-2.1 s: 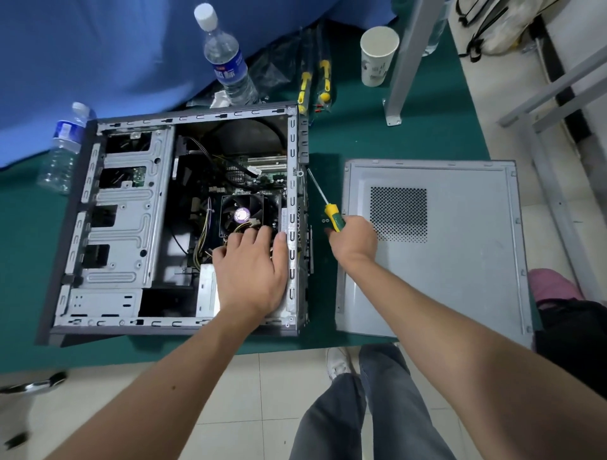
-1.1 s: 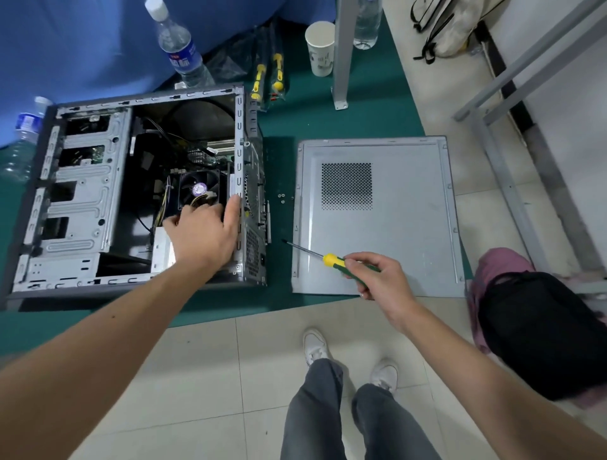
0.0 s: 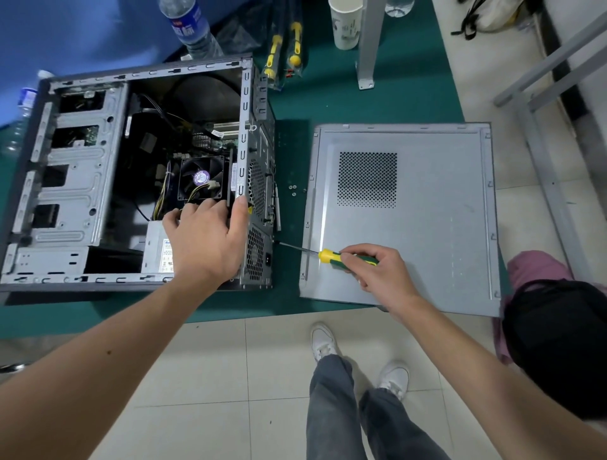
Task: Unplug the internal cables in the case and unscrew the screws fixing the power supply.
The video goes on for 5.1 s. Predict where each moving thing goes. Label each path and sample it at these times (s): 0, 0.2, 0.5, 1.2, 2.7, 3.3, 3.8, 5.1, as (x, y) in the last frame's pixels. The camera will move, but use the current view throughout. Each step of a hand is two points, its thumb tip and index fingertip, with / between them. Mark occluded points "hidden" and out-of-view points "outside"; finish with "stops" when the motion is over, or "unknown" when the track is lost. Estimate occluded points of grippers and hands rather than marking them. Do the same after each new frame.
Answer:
yellow and green screwdriver: (327, 256) (328, 250) (328, 230) (330, 238) stops
right hand: (344, 257)/(339, 255) (343, 249)/(341, 246) (338, 213)/(342, 227) (347, 217)/(356, 237) (349, 229)/(351, 224) (355, 219)/(357, 225) (349, 221)/(358, 240) (347, 223)/(355, 230)

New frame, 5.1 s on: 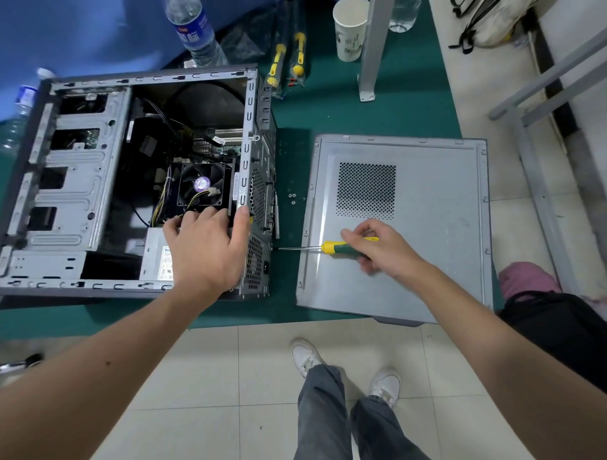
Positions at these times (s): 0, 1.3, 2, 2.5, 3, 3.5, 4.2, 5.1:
yellow and green screwdriver: (329, 248) (329, 241) (329, 241) (329, 241) (328, 243) (328, 246) (328, 249) (362, 243)
left hand: (239, 207)/(229, 247) (239, 207)/(230, 247) (240, 207)/(231, 245) (239, 207)/(231, 245) (240, 207)/(231, 245) (239, 207)/(232, 246) (240, 208)/(232, 247) (265, 231)/(253, 192)
right hand: (346, 234)/(353, 241) (352, 231)/(355, 224) (353, 227)/(358, 226) (350, 236)/(357, 227) (349, 231)/(356, 231) (352, 235)/(357, 233) (348, 237)/(352, 243) (391, 243)/(382, 243)

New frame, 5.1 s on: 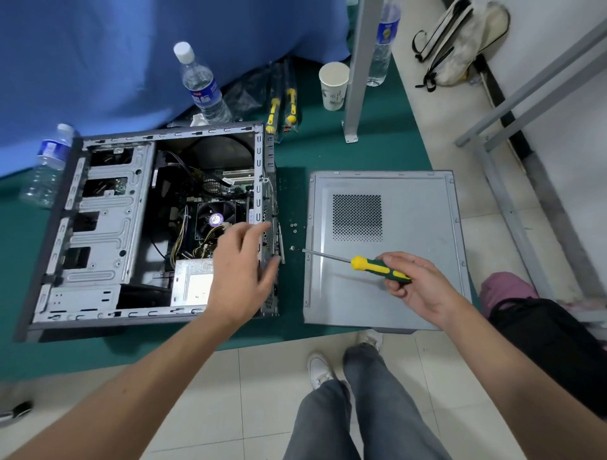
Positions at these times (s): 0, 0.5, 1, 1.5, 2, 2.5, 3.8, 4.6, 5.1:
yellow and green screwdriver: (359, 263) (367, 249) (320, 234) (318, 224) (319, 225) (322, 281) (336, 314) (337, 306) (336, 294)
left hand: (279, 257)/(267, 226) (298, 242)/(290, 247) (303, 263)/(295, 266) (254, 246)/(241, 226) (255, 244)/(246, 246) (255, 247)/(237, 264) (245, 257)/(245, 270) stops
right hand: (384, 261)/(376, 262) (392, 252)/(380, 257) (299, 250)/(306, 259) (307, 236)/(310, 246) (310, 242)/(309, 240) (333, 298)/(326, 282) (349, 318)/(337, 307) (349, 312)/(338, 301) (344, 283)/(353, 305)

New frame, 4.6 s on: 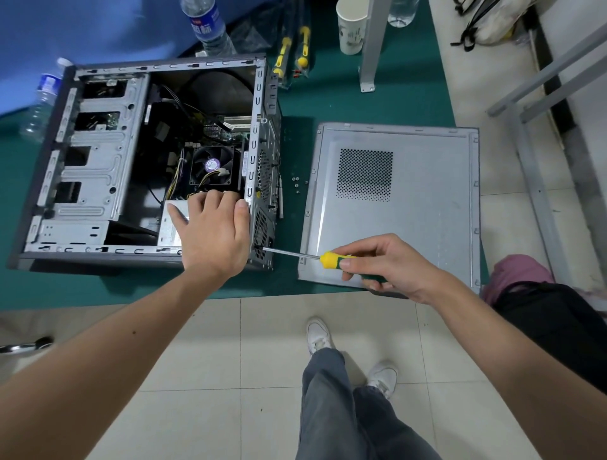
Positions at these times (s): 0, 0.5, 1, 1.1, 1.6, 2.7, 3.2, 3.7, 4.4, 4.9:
yellow and green screwdriver: (329, 260) (330, 248) (329, 251) (328, 251) (329, 245) (329, 246) (329, 249) stops
right hand: (341, 267)/(331, 254) (339, 236)/(348, 261) (339, 255)/(339, 248) (340, 255)/(342, 247) (356, 232)/(363, 242) (362, 218)/(363, 245) (362, 230)/(362, 252) (362, 233)/(361, 248) (362, 234)/(361, 240) (362, 232)/(360, 248)

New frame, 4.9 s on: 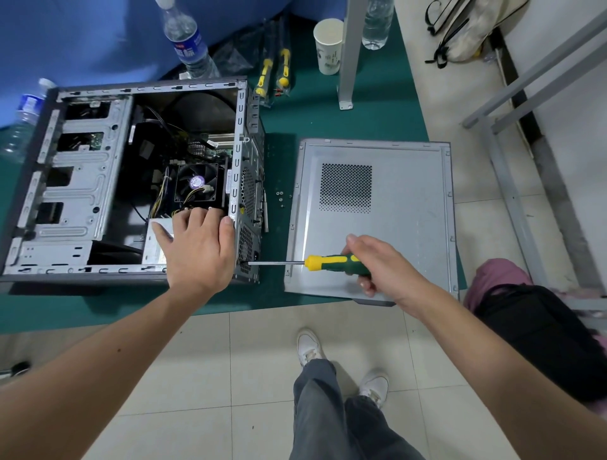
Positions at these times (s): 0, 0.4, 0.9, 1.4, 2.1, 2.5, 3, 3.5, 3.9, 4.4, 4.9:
yellow and green screwdriver: (313, 263) (313, 263) (314, 263) (313, 266) (326, 263) (311, 220) (297, 204) (287, 196) (308, 209) (309, 258) (308, 255)
small silver screw: hidden hidden hidden hidden hidden (284, 236) (286, 226) (287, 218) (288, 211) stops
left hand: (221, 218)/(221, 234) (220, 218)/(221, 234) (221, 218)/(221, 233) (222, 221)/(219, 212) (251, 246)/(246, 250) (275, 232)/(276, 245) (235, 198)/(232, 194) (229, 201)/(223, 179) stops
right hand: (342, 244)/(342, 259) (343, 241)/(342, 256) (345, 259)/(346, 251) (339, 269)/(343, 252) (355, 254)/(355, 255) (287, 250)/(288, 243) (284, 228)/(281, 229) (287, 210)/(289, 220) (303, 236)/(303, 230) (322, 257)/(319, 255) (320, 252)/(317, 250)

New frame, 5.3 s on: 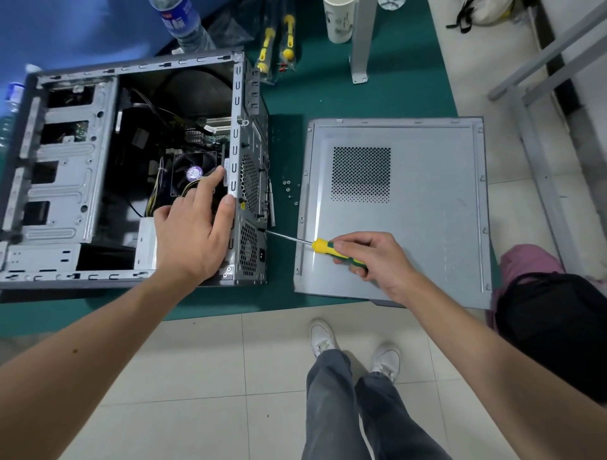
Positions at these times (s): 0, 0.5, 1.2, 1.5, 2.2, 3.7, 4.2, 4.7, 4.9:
yellow and green screwdriver: (321, 246) (321, 244) (323, 225) (323, 234) (323, 233) (322, 240) (321, 234) stops
right hand: (336, 243)/(330, 242) (335, 244)/(331, 241) (346, 220)/(352, 211) (347, 220)/(349, 233) (345, 225)/(348, 228) (340, 248)/(334, 235) (337, 244)/(333, 230) (338, 251)/(336, 232) (340, 248)/(338, 229)

